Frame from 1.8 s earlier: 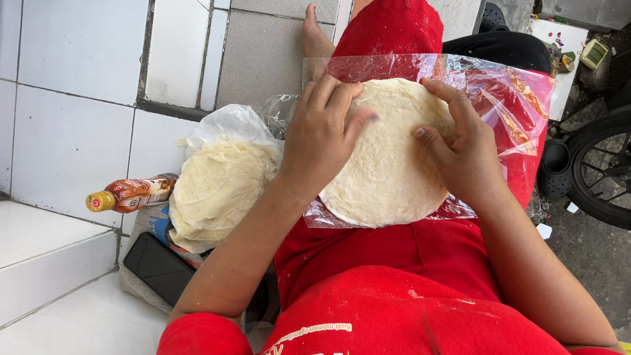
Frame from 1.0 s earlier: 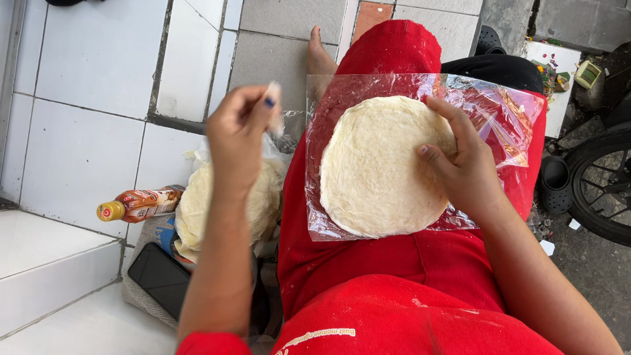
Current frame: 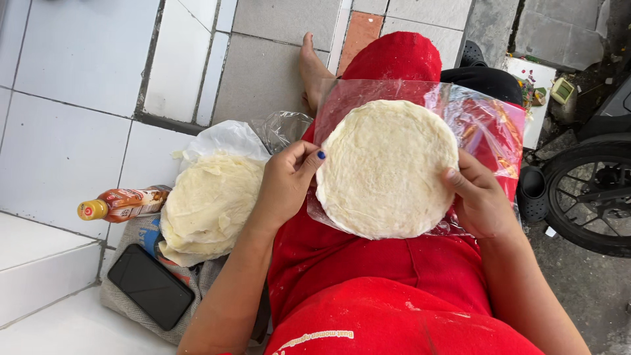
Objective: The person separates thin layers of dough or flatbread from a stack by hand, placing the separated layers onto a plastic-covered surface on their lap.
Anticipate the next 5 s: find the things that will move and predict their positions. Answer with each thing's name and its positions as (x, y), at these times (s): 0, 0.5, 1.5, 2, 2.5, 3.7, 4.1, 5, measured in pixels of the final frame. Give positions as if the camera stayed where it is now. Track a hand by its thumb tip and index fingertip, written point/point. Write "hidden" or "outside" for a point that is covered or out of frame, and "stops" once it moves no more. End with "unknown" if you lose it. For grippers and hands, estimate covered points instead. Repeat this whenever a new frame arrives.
stack of round dough wrappers: (386, 169) (409, 145) (479, 164) (409, 159) (408, 162) (415, 154) stops
left hand: (324, 154)/(323, 162) (332, 142)/(343, 149) (363, 153)/(375, 140) (378, 172)/(378, 186) (379, 190)/(383, 165) (390, 195)/(391, 161) (393, 197)/(400, 163) (390, 191)/(390, 161)
right hand: (446, 172)/(431, 152) (473, 172)/(466, 136) (541, 165)/(530, 140) (393, 224)/(391, 182) (398, 207)/(400, 171) (390, 204)/(407, 173) (403, 193)/(416, 174) (414, 196)/(411, 176)

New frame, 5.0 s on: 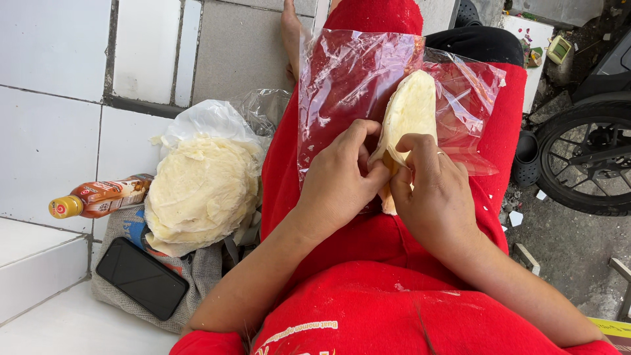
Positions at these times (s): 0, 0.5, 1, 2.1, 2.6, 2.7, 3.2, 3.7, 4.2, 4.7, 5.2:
stack of round dough wrappers: (409, 123) (411, 132) (418, 133) (417, 143) (430, 149) (393, 141) (370, 131) (457, 154) (408, 140) (395, 142) (395, 141)
round pale dough wrapper: hidden hidden hidden hidden hidden hidden (541, 124) (513, 127) (471, 132) stops
left hand: (382, 168)/(381, 136) (383, 156)/(386, 133) (406, 159)/(392, 142) (361, 137)/(358, 121) (369, 153)/(373, 131) (350, 149)/(353, 127) (318, 150)/(304, 88) (400, 166)/(405, 119) (364, 138)/(362, 156) (359, 135)/(369, 142) (354, 138)/(354, 148)
right hand: (408, 172)/(404, 151) (423, 174)/(421, 158) (396, 169)/(434, 120) unknown

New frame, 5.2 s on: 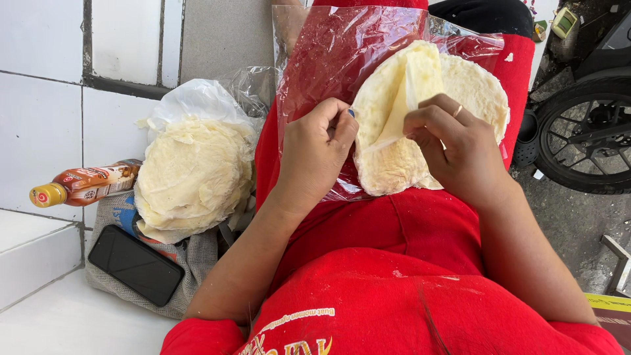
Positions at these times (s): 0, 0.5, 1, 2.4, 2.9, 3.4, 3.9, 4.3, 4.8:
stack of round dough wrappers: (392, 120) (404, 118) (406, 136) (401, 128) (420, 120) (396, 113) (386, 110) (370, 93) (370, 93)
thin pale dough wrapper: (409, 99) (415, 99) (420, 99) (403, 154) (434, 157) (444, 173) (620, 198) (506, 79) (416, 110)
left hand: (349, 118)/(349, 129) (375, 110)/(394, 51) (411, 103)/(428, 97) (411, 91)/(407, 64) (418, 93)/(404, 67) (372, 66)/(365, 55) (370, 83)/(359, 53) (405, 137)/(420, 79) (343, 117)/(348, 95)
right hand: (414, 124)/(403, 133) (418, 136)/(414, 138) (434, 96)/(428, 70) (406, 175)/(395, 115) (453, 159)/(442, 164) (491, 198)/(463, 198) (603, 185)/(590, 168) (570, 101)/(570, 80) (477, 102)/(480, 118)

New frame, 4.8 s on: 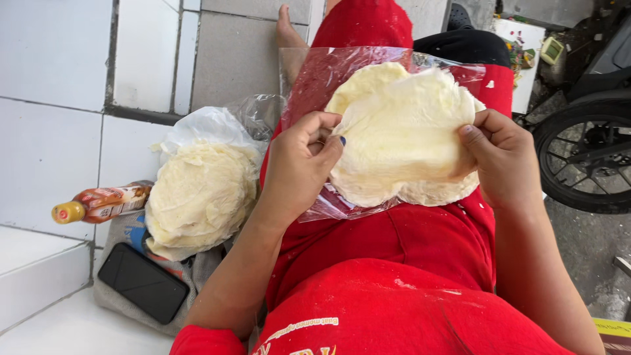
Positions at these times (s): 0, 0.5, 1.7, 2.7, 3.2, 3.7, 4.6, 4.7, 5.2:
thin pale dough wrapper: (406, 133) (401, 134) (417, 160) (423, 162) (443, 146) (446, 174) (448, 167) (451, 165) (454, 166)
left hand: (341, 140)/(345, 121) (381, 159)/(386, 155) (404, 167)/(382, 172) (404, 159)/(423, 105) (411, 142)/(430, 104) (434, 149)/(420, 136) (426, 145)/(434, 118) (435, 151)/(436, 142) (422, 133)/(430, 121)
right hand: (463, 126)/(466, 140) (413, 153)/(411, 163) (446, 173)/(440, 177) (439, 154)/(437, 156) (471, 134)/(466, 138) (428, 158)/(453, 130) (455, 140)/(461, 140) (461, 141)/(467, 143) (486, 137)/(493, 144)

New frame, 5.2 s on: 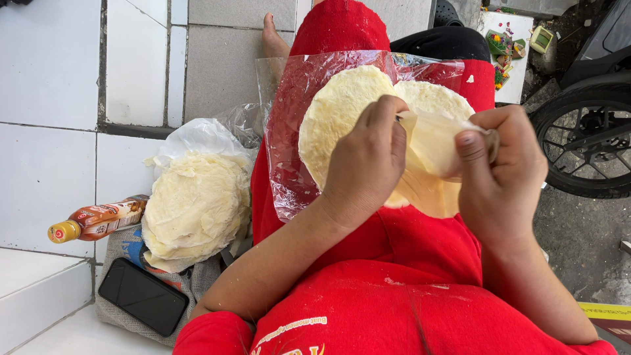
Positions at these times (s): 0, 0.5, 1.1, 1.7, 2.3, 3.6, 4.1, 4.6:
thin pale dough wrapper: (432, 160) (433, 153) (470, 162) (411, 148) (397, 150) (557, 131) (553, 135) (549, 138)
thin translucent dough wrapper: hidden hidden hidden hidden hidden (401, 146) (329, 152) (346, 141)
left hand: (398, 129)/(404, 116) (454, 160)/(413, 142) (391, 128)/(409, 143) (353, 152)/(349, 158) (393, 140)/(382, 71) (327, 147)/(347, 125) (312, 140)/(331, 118) (323, 120)/(332, 107)
right hand: (460, 128)/(468, 135) (466, 129)/(470, 138) (570, 108)/(577, 98) (489, 137)/(473, 113) (417, 138)/(416, 138) outside/(623, 82) unknown

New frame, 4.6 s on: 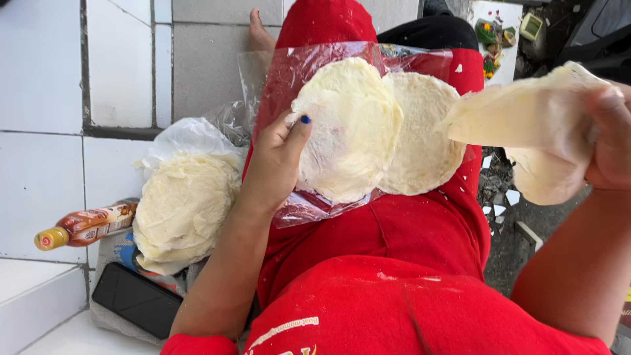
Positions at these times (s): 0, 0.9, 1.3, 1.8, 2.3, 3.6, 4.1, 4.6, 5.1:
thin pale dough wrapper: (537, 128) (355, 154) (359, 144) (420, 148) (388, 169) (331, 153) (326, 163) (317, 154) (176, 180)
thin translucent dough wrapper: (333, 138) (300, 126) (300, 126) (300, 126) (300, 126) hidden hidden hidden hidden
torn piece of dough wrapper: hidden hidden hidden hidden (579, 111) (371, 87) hidden hidden hidden
left hand: (310, 118)/(319, 104) (330, 138)/(332, 108) (328, 148)/(332, 99) (386, 179)/(382, 125) (359, 156)/(362, 137) (299, 123)/(281, 120) (297, 122)/(282, 127) (294, 135)/(276, 129) (152, 190)/(133, 188)
right hand: (599, 87)/(570, 109) (387, 138)/(380, 131) (362, 155)/(354, 156) (449, 98)/(449, 101) (614, 77)/(611, 76) (383, 94)/(383, 94) (331, 132)/(325, 134) (342, 131)/(341, 117) (409, 111)/(406, 108)

